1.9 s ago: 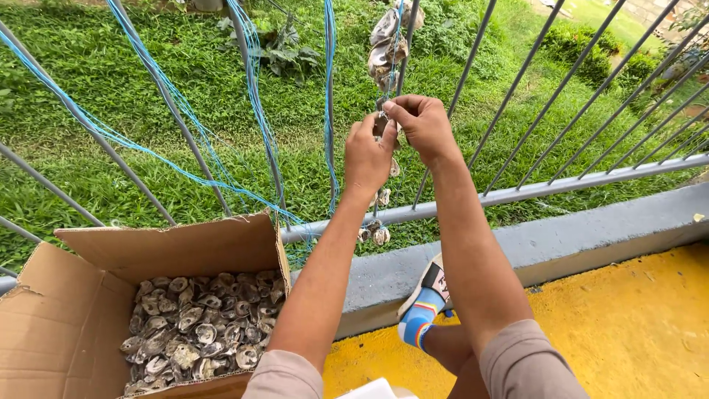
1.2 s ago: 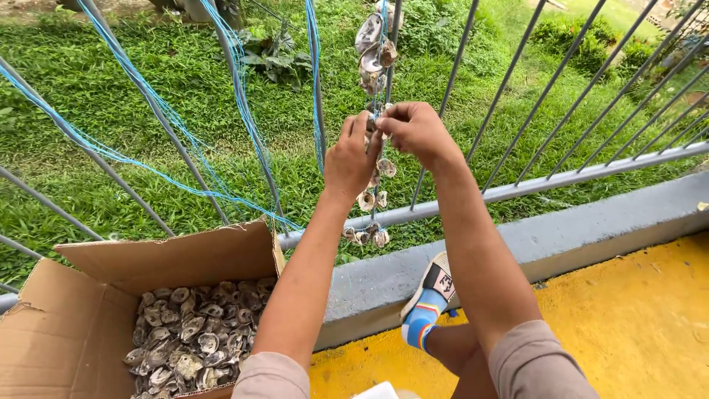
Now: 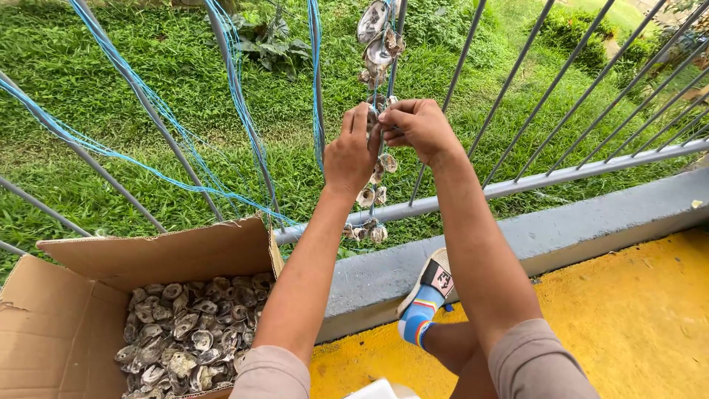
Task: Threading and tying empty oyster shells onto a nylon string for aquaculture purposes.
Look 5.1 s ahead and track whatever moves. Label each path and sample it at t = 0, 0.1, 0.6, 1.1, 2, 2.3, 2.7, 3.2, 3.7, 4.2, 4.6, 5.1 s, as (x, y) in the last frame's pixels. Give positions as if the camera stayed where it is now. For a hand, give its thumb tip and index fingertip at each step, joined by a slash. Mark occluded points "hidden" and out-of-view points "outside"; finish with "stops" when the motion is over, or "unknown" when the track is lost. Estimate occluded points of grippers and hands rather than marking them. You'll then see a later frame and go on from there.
blue nylon string strung with oyster shells: (377, 75) (375, 75) (377, 74) (378, 73) (384, 81) (362, 80) (346, 92) (366, 106) (358, 102) stops
large pale oyster shell: (371, 116) (370, 116) (373, 128) (375, 133) (342, 133) stops
round gray oyster shell: hidden hidden hidden hidden hidden (362, 275) (353, 286) (354, 289) (352, 288) (358, 292) (364, 311) (356, 315)
left hand: (380, 124)/(363, 104) (379, 125)/(363, 104) (384, 132)/(367, 110) (388, 137)/(373, 114) (367, 260)/(371, 267) (363, 254)/(372, 262) (357, 292)/(349, 263) (354, 287)/(345, 279) (353, 286)/(356, 270) (356, 287)/(358, 277) (373, 310)/(374, 293) (372, 313)/(379, 305)
right hand: (383, 113)/(381, 117) (383, 112)/(379, 116) (381, 113)/(381, 114) (384, 146)/(379, 142) (414, 372)/(406, 339) (492, 360)/(475, 333) (490, 313)/(473, 296) (401, 298)/(401, 295) (392, 308)/(389, 300) (388, 308)/(386, 302) (386, 303)/(385, 289) (368, 326)/(362, 307)

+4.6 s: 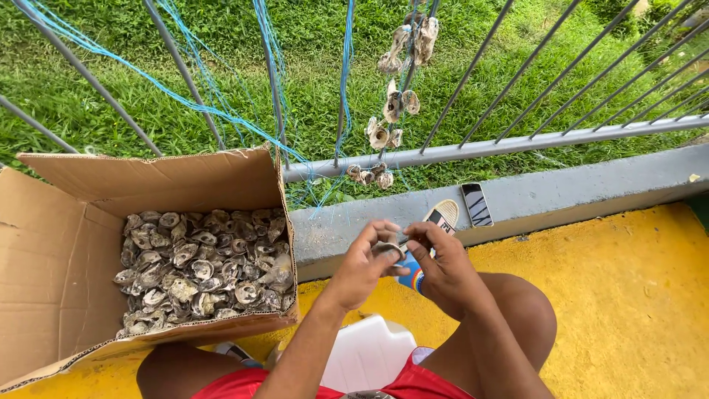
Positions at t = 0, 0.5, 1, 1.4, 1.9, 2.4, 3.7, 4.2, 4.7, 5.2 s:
blue nylon string strung with oyster shells: (412, 16) (418, 14) (418, 4) outside outside outside outside outside stops
round gray oyster shell: (387, 252) (381, 254) (379, 243) (376, 167) (370, 136) (378, 144) (367, 147) (377, 146) (373, 141) (371, 137)
left hand: (397, 251)/(399, 235) (394, 254)/(402, 247) (384, 243)/(385, 235) (379, 162)/(377, 152) (375, 129)/(370, 124) (385, 137)/(389, 136) (372, 140)/(375, 138) (379, 138)/(381, 137) stops
right hand: (411, 246)/(410, 232) (392, 266)/(388, 247) (505, 291)/(487, 290) (612, 311)/(613, 299) (546, 254)/(549, 246) (414, 129)/(412, 127) (390, 204)/(381, 183) (393, 153)/(387, 154) (391, 133)/(391, 120) (389, 130)/(386, 121)

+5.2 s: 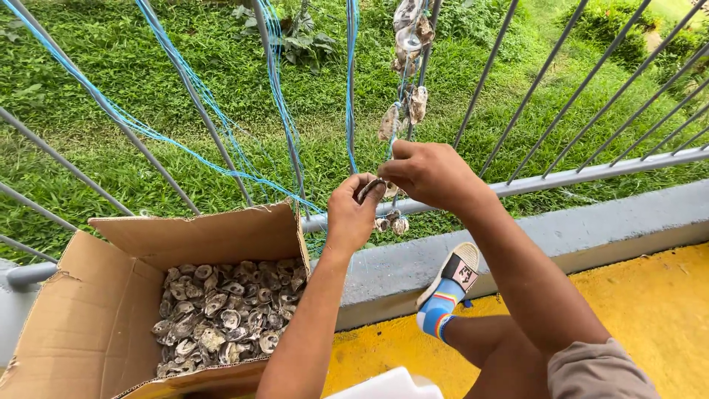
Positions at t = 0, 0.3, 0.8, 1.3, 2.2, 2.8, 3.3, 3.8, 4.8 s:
blue nylon string strung with oyster shells: (405, 69) (404, 71) (407, 73) (398, 80) (404, 90) (410, 91) (414, 84) stops
round gray oyster shell: (370, 188) (373, 176) (376, 189) (382, 196) (399, 158) stops
oyster shell with dark interior: hidden hidden hidden hidden hidden hidden (275, 271) (320, 258) hidden
left hand: (384, 187)/(380, 184) (390, 173)/(386, 170) (383, 185)/(388, 183) (391, 192)/(388, 187) (217, 299)/(222, 296) (265, 280)/(275, 268) (277, 272)/(278, 261) (317, 245)/(328, 239) (226, 288)/(222, 275)
right hand: (386, 180)/(383, 173) (389, 167)/(386, 167) (410, 184)/(404, 189) (392, 223)/(386, 235) (409, 275)/(412, 274) (384, 281)/(374, 275) (469, 261)/(453, 252) (395, 260)/(390, 258) (442, 285)/(438, 280)

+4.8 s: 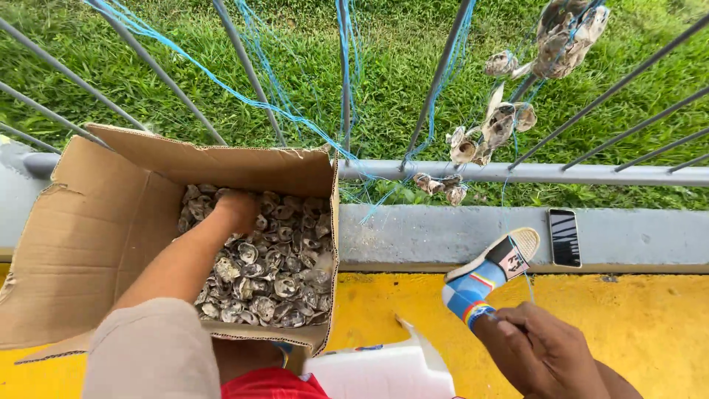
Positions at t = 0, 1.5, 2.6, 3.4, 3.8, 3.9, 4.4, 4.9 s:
blue nylon string strung with oyster shells: (567, 24) (651, 41) (581, 18) (614, 41) (599, 49) (590, 39) (576, 35) (593, 41)
white speckled oyster shell: hidden (435, 344) (424, 333) (449, 276) (455, 241) (452, 239) (456, 237) (458, 257)
left hand: (251, 231)/(248, 214) (451, 346)/(466, 319) (430, 328)/(432, 328) (449, 275)/(442, 270) (450, 238)/(447, 228) (450, 237)/(445, 227) (451, 237)/(450, 225) (459, 255)/(457, 243)
right hand: (507, 328)/(504, 318) (493, 368)/(497, 356) (440, 333)/(452, 332) (541, 396)/(538, 393) outside outside/(577, 391) (509, 359)/(506, 365) (498, 385)/(498, 388)

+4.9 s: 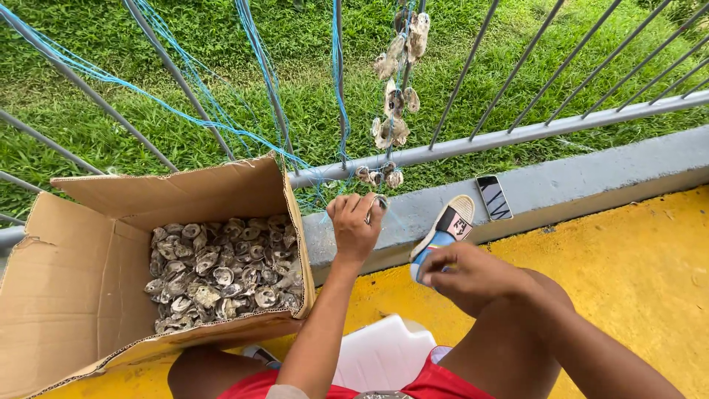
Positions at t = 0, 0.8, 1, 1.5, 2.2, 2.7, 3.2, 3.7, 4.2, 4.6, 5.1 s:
blue nylon string strung with oyster shells: (404, 27) (417, 30) (415, 32) (404, 24) (411, 30) (411, 38) (404, 33) (405, 32) (398, 10) outside (407, 5)
white speckled oyster shell: (378, 206) (381, 230) (383, 235) (359, 232) (365, 229) (365, 220) (381, 204) (404, 194) (370, 194) (370, 188) (370, 188)
left hand: (377, 204)/(374, 196) (386, 225)/(386, 226) (389, 227)/(387, 227) (372, 229)/(373, 230) (377, 230)/(379, 230) (377, 228)/(378, 227) (375, 219)/(375, 217) (381, 206)/(379, 200) (359, 192)/(366, 200) (355, 206)/(369, 199) (376, 230)/(376, 212)
right hand: (426, 288)/(429, 294) (409, 196)/(404, 192) (413, 192)/(405, 185) (407, 216)/(399, 215) (389, 202)/(384, 194) (385, 207)/(380, 188) (371, 276)/(370, 271) (374, 270)/(373, 267) (439, 229)/(437, 227) (447, 212)/(449, 221) (417, 221)/(417, 218)

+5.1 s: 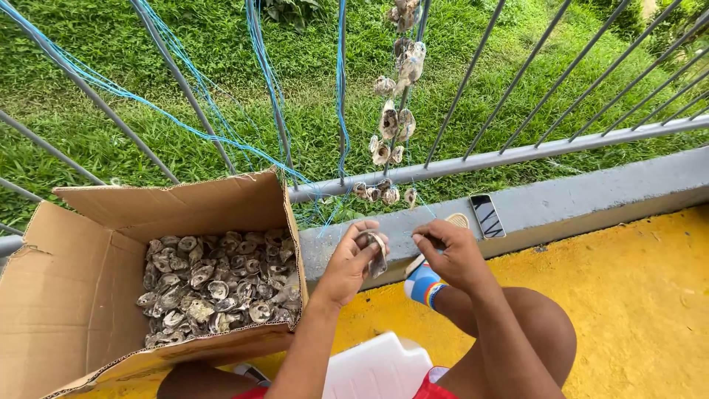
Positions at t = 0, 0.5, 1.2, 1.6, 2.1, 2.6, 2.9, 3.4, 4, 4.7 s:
blue nylon string strung with oyster shells: (411, 31) (414, 34) (405, 34) (403, 35) (402, 37) (407, 42) (409, 44) stops
oyster shell with dark interior: (374, 252) (374, 257) (387, 273) (383, 272) (381, 271) (378, 266) (372, 270) (374, 278) (376, 286) (373, 284)
left hand: (376, 244)/(376, 226) (375, 250)/(377, 227) (391, 267)/(390, 257) (385, 273)/(383, 263) (382, 268)/(379, 262) (377, 265)/(374, 259) (373, 263)/(370, 260) (375, 269)/(370, 266) (379, 276)/(373, 272) (376, 275)/(371, 270)
right hand: (417, 236)/(416, 233) (407, 249)/(407, 247) (403, 261)/(399, 246) (388, 282)/(386, 271) (405, 250)/(403, 250) (392, 264)/(393, 266) (402, 273)/(396, 267) (398, 260)/(397, 257) (391, 267)/(386, 269) (388, 280)/(382, 277)

